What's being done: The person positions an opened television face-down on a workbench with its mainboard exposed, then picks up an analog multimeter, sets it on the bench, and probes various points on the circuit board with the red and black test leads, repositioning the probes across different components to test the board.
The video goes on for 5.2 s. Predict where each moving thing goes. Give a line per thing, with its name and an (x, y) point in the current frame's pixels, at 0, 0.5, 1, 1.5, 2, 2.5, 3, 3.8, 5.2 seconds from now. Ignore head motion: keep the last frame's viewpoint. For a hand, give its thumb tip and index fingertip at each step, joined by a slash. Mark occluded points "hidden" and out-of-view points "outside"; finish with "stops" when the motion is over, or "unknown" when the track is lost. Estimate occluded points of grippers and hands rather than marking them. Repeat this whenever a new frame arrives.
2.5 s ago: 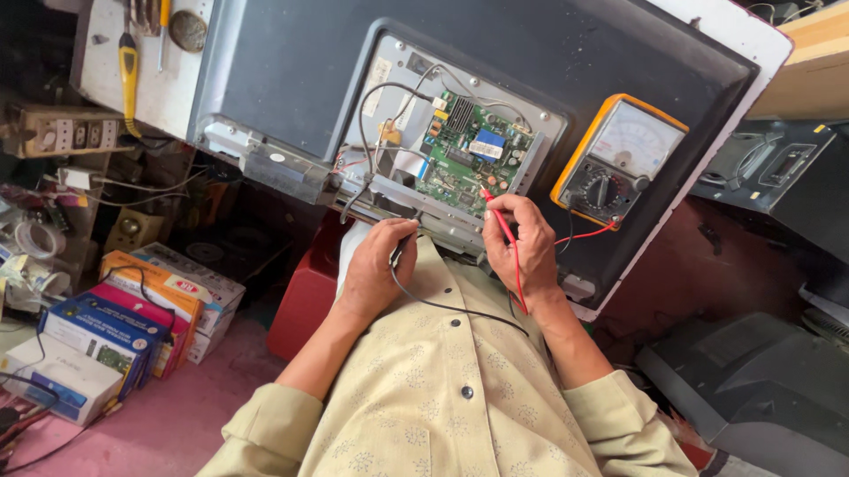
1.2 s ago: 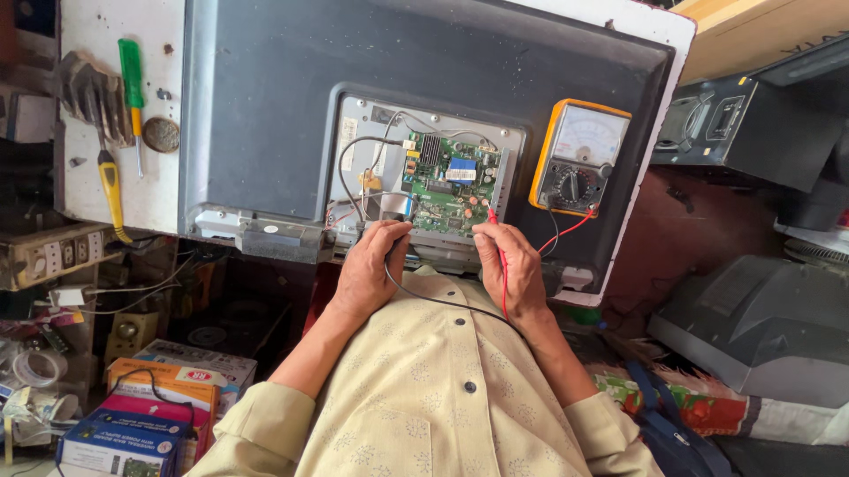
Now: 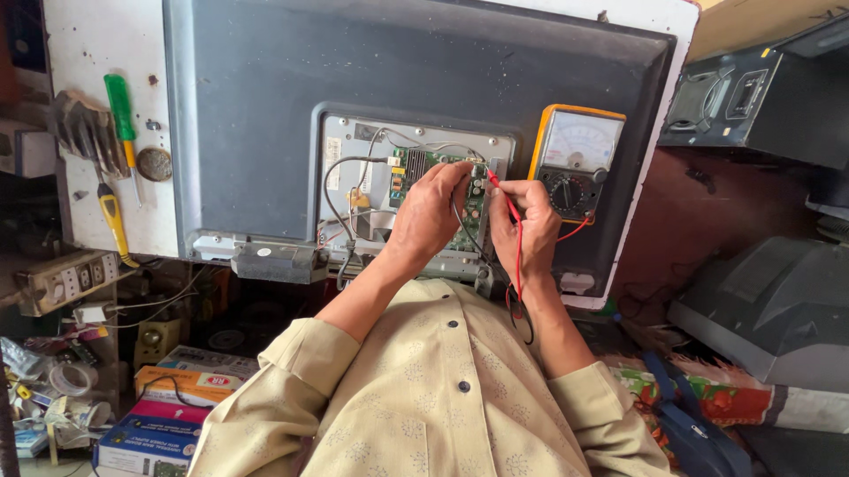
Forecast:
red multimeter test probe: (504, 196) (503, 195) (502, 194) (499, 189) (501, 171) (496, 176) (496, 179) (496, 179) (510, 245)
black multimeter test probe: (459, 188) (461, 188) (461, 188) (463, 188) (465, 182) (468, 182) (465, 186) (465, 184) (376, 267)
left hand: (465, 179)/(468, 165) (467, 178)/(471, 163) (466, 178)/(469, 163) (467, 176)/(471, 163) (462, 174)/(469, 164) (468, 172)/(474, 163) (468, 172)/(472, 163) (467, 171)/(472, 165) (389, 263)/(385, 253)
right hand: (496, 189)/(504, 186) (494, 186)/(499, 183) (490, 184)/(496, 182) (486, 180)/(493, 178) (488, 163)/(496, 169) (486, 168)/(494, 173) (486, 172)/(493, 176) (485, 172)/(492, 176) (495, 236)/(499, 224)

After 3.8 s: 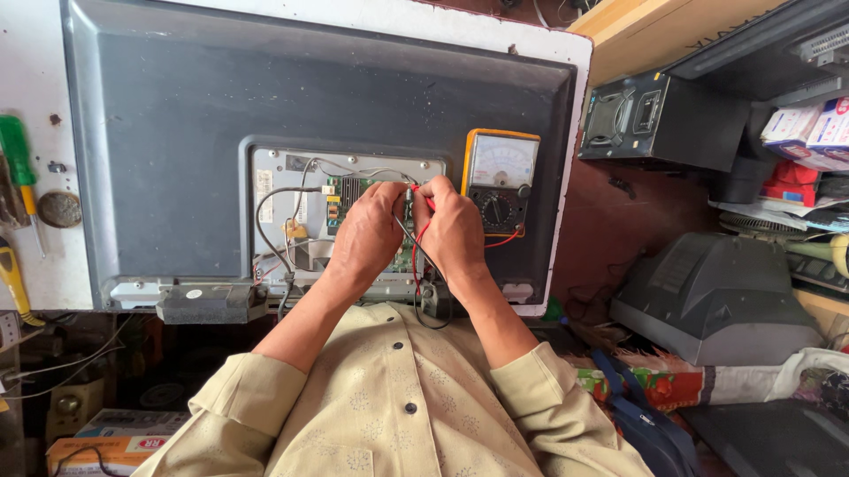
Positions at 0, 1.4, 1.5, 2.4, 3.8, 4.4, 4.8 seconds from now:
red multimeter test probe: (427, 200) (446, 262) (444, 258) (444, 255) (465, 244) (459, 241) (436, 233)
black multimeter test probe: (398, 207) (315, 296) (314, 294) (357, 291) (398, 292) hidden hidden
left hand: (398, 194)/(403, 188) (328, 290)/(323, 281) (329, 288)/(325, 278) (371, 283)/(371, 269) (405, 287)/(416, 267) (427, 286)/(421, 279) (425, 283)/(419, 277)
right hand: (416, 194)/(424, 197) (432, 254)/(435, 242) (432, 250)/(439, 239) (434, 249)/(440, 243) (456, 237)/(461, 236) (449, 236)/(454, 230) (423, 229)/(424, 221)

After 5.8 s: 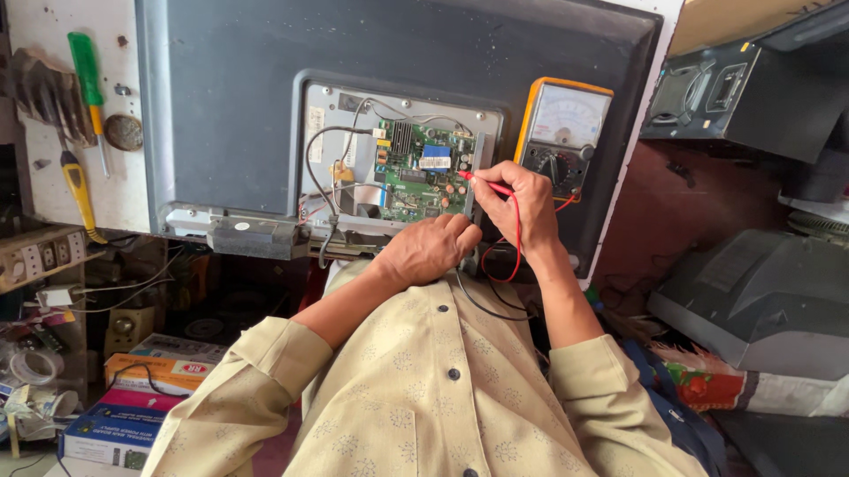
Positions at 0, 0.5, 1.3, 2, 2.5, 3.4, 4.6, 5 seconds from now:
red multimeter test probe: (488, 183) (490, 183) (489, 182) (578, 170) (508, 172) (487, 182) stops
left hand: (464, 247)/(463, 239) (471, 242)/(467, 237) (472, 236)/(476, 223) (471, 236)/(472, 226) (470, 235)/(470, 225) (472, 233)/(476, 220) (471, 235)/(474, 226) (463, 239)/(465, 231)
right hand: (474, 180)/(480, 176) (474, 180)/(478, 175) (474, 178)/(480, 173) (551, 174)/(558, 163) (507, 169)/(506, 156) (472, 178)/(477, 176) stops

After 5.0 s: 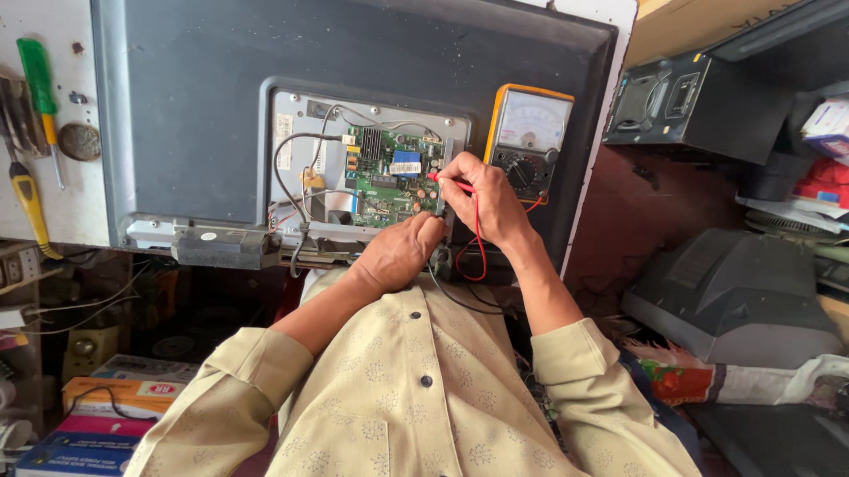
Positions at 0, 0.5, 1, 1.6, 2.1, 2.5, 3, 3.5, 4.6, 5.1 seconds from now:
red multimeter test probe: (454, 183) (453, 182) (454, 182) (454, 182) (451, 178) (451, 178) (456, 174) (454, 169) (454, 167) (484, 198)
left hand: (434, 242)/(436, 234) (438, 243)/(436, 237) (441, 239)/(441, 232) (441, 239)/(442, 232) (442, 240)/(446, 227) (443, 240)/(446, 228) (443, 239)/(443, 232) (442, 240)/(443, 231) (446, 238)/(445, 230) (451, 238)/(447, 229)
right hand: (442, 180)/(448, 180) (440, 179)/(449, 181) (441, 178)/(447, 177) (441, 180)/(447, 176) (438, 176)/(442, 171) (438, 177)/(442, 172) (442, 169)/(447, 166) (438, 165)/(444, 162) (443, 163)/(445, 157) (481, 194)/(481, 189)

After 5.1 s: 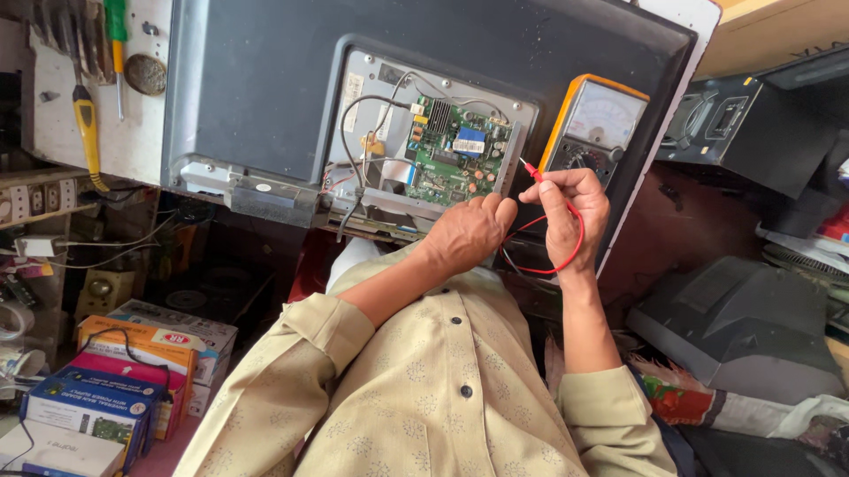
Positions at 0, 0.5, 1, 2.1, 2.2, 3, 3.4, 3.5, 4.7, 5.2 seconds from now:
red multimeter test probe: (548, 186) (504, 177) (500, 177) (544, 181) (545, 183) (513, 170) (511, 169) (511, 168) (508, 167) (508, 176)
right hand: (546, 181)/(546, 176) (495, 177)/(491, 170) (490, 177)/(489, 170) (534, 170)/(533, 169) (535, 174)/(534, 171) (501, 165)/(500, 160) (501, 165)/(498, 160) (500, 164)/(498, 160) (499, 162)/(496, 156) (500, 170)/(496, 167)

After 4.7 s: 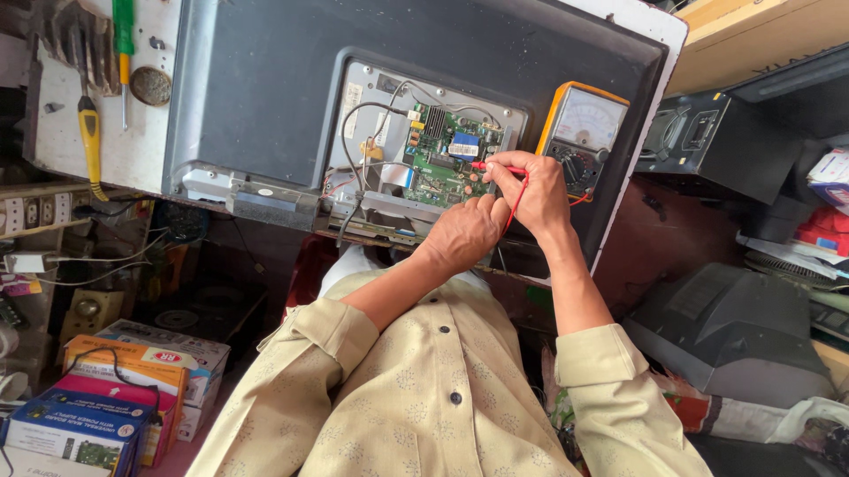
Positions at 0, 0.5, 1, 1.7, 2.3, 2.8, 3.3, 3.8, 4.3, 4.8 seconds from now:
red multimeter test probe: (501, 168) (502, 176) (493, 176) (497, 178) (507, 176) (571, 196) (569, 206) (564, 207) (554, 205) (522, 189)
black multimeter test probe: hidden hidden hidden hidden hidden (485, 234) (476, 227) (383, 248) (419, 248) (433, 245)
left hand: (491, 222)/(493, 212) (493, 222)/(495, 213) (490, 223)/(492, 210) (480, 230)/(492, 207) (492, 226)/(493, 215) (485, 223)/(488, 213) (489, 226)/(487, 212) (398, 242)/(395, 227) (436, 244)/(439, 226) (441, 236)/(439, 230)
right hand: (493, 164)/(489, 159) (494, 171)/(489, 169) (486, 171)/(484, 167) (489, 173)/(487, 169) (504, 170)/(499, 167) (577, 193)/(571, 186) (576, 207)/(574, 200) (570, 206)/(567, 201) (554, 198)/(548, 194) (522, 184)/(516, 177)

